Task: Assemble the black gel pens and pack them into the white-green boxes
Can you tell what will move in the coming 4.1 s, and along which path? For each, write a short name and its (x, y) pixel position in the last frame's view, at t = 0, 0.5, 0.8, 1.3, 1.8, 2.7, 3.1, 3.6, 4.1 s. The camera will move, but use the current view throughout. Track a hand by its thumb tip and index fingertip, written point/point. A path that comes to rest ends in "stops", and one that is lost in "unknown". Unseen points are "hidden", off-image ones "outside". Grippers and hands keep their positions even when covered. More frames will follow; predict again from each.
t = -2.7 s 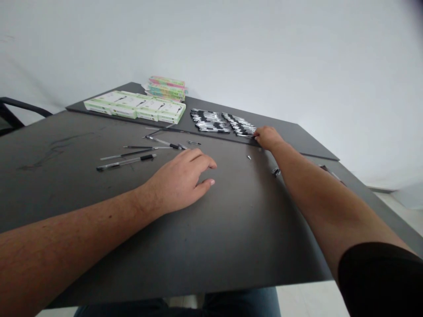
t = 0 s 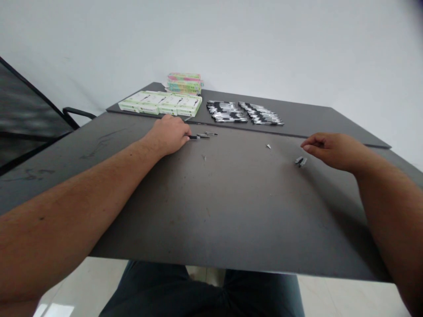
clear pen barrel with black grip: (184, 136) (163, 113) (155, 123) (160, 134) (214, 154) (237, 178) (240, 176) (241, 182) (235, 182)
black ink refill: (153, 145) (153, 145) (153, 145) (182, 153) (227, 166) (269, 171) (274, 168) (309, 150) (364, 113)
left hand: (187, 139)/(189, 138) (167, 121)/(171, 118) (160, 132)/(157, 136) (161, 145)/(157, 145) (226, 169)/(222, 168) (236, 182)/(251, 188) (240, 178)/(248, 183) (242, 184)/(246, 188) (242, 181)/(249, 185)
right hand: (304, 147)/(302, 149) (305, 146)/(302, 149) (305, 146)/(303, 149) (303, 149)/(300, 150) (265, 156)/(262, 152) (274, 158)/(272, 165) (280, 155)/(279, 162) (315, 135)/(316, 142) (383, 102)/(384, 108)

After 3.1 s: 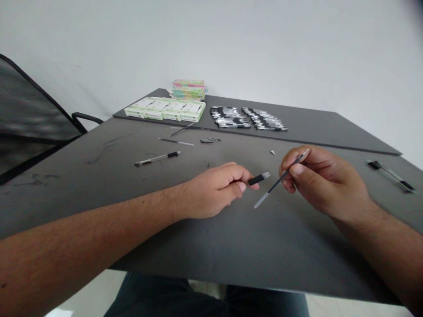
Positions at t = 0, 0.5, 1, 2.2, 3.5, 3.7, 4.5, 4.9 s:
clear pen barrel with black grip: (245, 184) (246, 190) (239, 191) (231, 176) (239, 183) stops
black ink refill: (281, 179) (318, 161) (374, 123) (321, 163) (259, 180) hidden hidden hidden
left hand: (245, 187)/(252, 192) (247, 193)/(251, 197) (247, 189)/(254, 193) (236, 176)/(240, 177) (241, 184)/(241, 188) stops
right hand: (287, 165)/(285, 171) (324, 145)/(324, 152) (395, 111)/(397, 117) (331, 159)/(325, 159) (267, 184)/(264, 169) (285, 181)/(283, 168) (314, 163)/(311, 162) (278, 156)/(267, 151)

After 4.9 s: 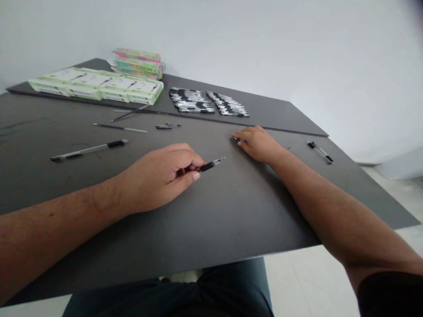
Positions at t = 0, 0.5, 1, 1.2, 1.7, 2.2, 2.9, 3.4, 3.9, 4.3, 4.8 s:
silver cone pen tip: (235, 137) (229, 138) (212, 141) hidden (199, 157) (200, 165) (204, 171) (204, 172) hidden hidden hidden
left hand: (197, 173)/(198, 175) (196, 172)/(198, 178) (190, 167)/(196, 171) (189, 167)/(197, 169) (190, 167)/(198, 169) (193, 172)/(202, 174) (194, 175)/(203, 177) stops
right hand: (240, 143)/(231, 138) (242, 139)/(236, 138) (237, 143)/(232, 145) (230, 150)/(222, 149) (225, 156)/(224, 155) (219, 163)/(214, 166) (216, 171)/(223, 179) (215, 174)/(221, 179) (215, 174)/(221, 181) stops

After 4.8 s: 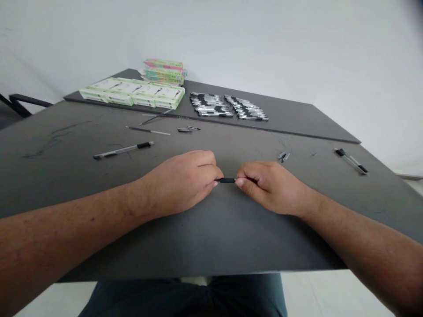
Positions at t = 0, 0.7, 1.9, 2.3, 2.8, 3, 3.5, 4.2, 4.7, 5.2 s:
clear pen barrel with black grip: (215, 180) (214, 178) (210, 174) (208, 167) (213, 171) (213, 172) (213, 175) (218, 168) (230, 115) (222, 118)
silver cone pen tip: hidden (237, 179) (238, 173) (235, 164) hidden hidden hidden hidden hidden hidden
clear pen cap with black clip: (282, 157) (282, 157) (274, 150) (257, 157) (238, 170) (234, 172) (230, 175) (229, 168) hidden hidden
left hand: (214, 179)/(219, 183) (212, 177)/(217, 181) (213, 174)/(217, 176) (209, 168)/(214, 168) (212, 172)/(217, 174) (212, 173)/(218, 174) (211, 175)/(215, 179) (212, 167)/(218, 165) (208, 165)/(215, 156) (209, 168)/(215, 160)
right hand: (236, 180)/(240, 188) (238, 179)/(240, 183) (276, 152)/(274, 151) (259, 160)/(262, 157) (248, 174)/(245, 171) (244, 175)/(239, 172) (237, 177)/(233, 176) (237, 170)/(229, 171) (240, 116)/(236, 115) (231, 118)/(232, 118)

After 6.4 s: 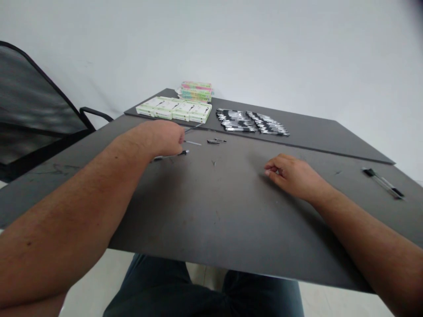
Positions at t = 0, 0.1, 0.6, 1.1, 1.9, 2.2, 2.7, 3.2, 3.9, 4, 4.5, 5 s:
clear pen barrel with black grip: (165, 156) (167, 155) (177, 133) (178, 136) (235, 164) (237, 166) (239, 170) (240, 172) (244, 175) (244, 173) (243, 177) (233, 158)
black ink refill: (187, 142) (187, 142) (187, 142) (187, 140) (255, 169) (296, 164) (321, 153) (318, 155) (270, 170) (268, 169) (263, 174) hidden
left hand: (175, 151)/(175, 148) (176, 156)/(171, 154) (186, 138)/(185, 135) (185, 142)/(180, 143) (260, 168)/(248, 168) (243, 170)/(249, 170) (244, 173)/(252, 174) (246, 174)/(253, 177) (251, 179)/(243, 187) (249, 177)/(244, 186) (249, 180)/(242, 190) (237, 159)/(244, 156)
right hand: (267, 171)/(264, 170) (266, 172)/(263, 171) (264, 175)/(259, 172) (264, 176)/(259, 172) (253, 182)/(240, 179) (292, 165)/(280, 161) (342, 144)/(315, 148) (335, 147)/(310, 151) (267, 175)/(257, 164) (271, 174)/(265, 158) (267, 172)/(268, 175) (310, 133)/(307, 136)

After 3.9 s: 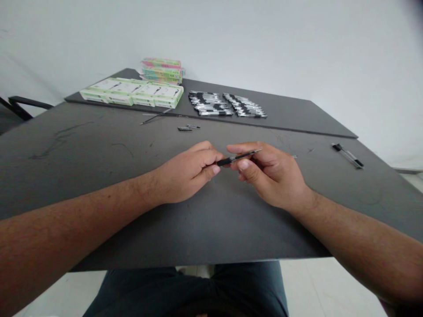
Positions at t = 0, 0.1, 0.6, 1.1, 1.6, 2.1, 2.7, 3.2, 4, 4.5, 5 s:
clear pen barrel with black grip: (210, 166) (210, 164) (209, 168) (199, 147) (195, 143) (193, 139) (195, 143) (160, 102) (187, 135) (198, 152) (201, 155)
black ink refill: (235, 158) (231, 157) (227, 163) hidden hidden hidden hidden hidden hidden hidden hidden
silver cone pen tip: hidden hidden hidden hidden hidden hidden hidden hidden hidden (237, 140) (226, 150)
left hand: (221, 169)/(214, 179) (219, 167)/(214, 178) (220, 170)/(213, 182) (206, 148)/(216, 144) (201, 143)/(209, 137) (199, 137)/(205, 131) (201, 142)/(209, 137) (167, 101)/(173, 94) (192, 135)/(203, 134) (204, 155)/(216, 153) (204, 157)/(217, 155)
right hand: (235, 163)/(226, 152) (239, 161)/(233, 144) (235, 160)/(239, 163) (282, 113)/(279, 117) (315, 120)/(309, 124) (311, 147)/(316, 150) (307, 153)/(308, 154) (240, 144)/(237, 142) (215, 143)/(218, 144) (231, 141)/(234, 139) (227, 152)/(224, 152)

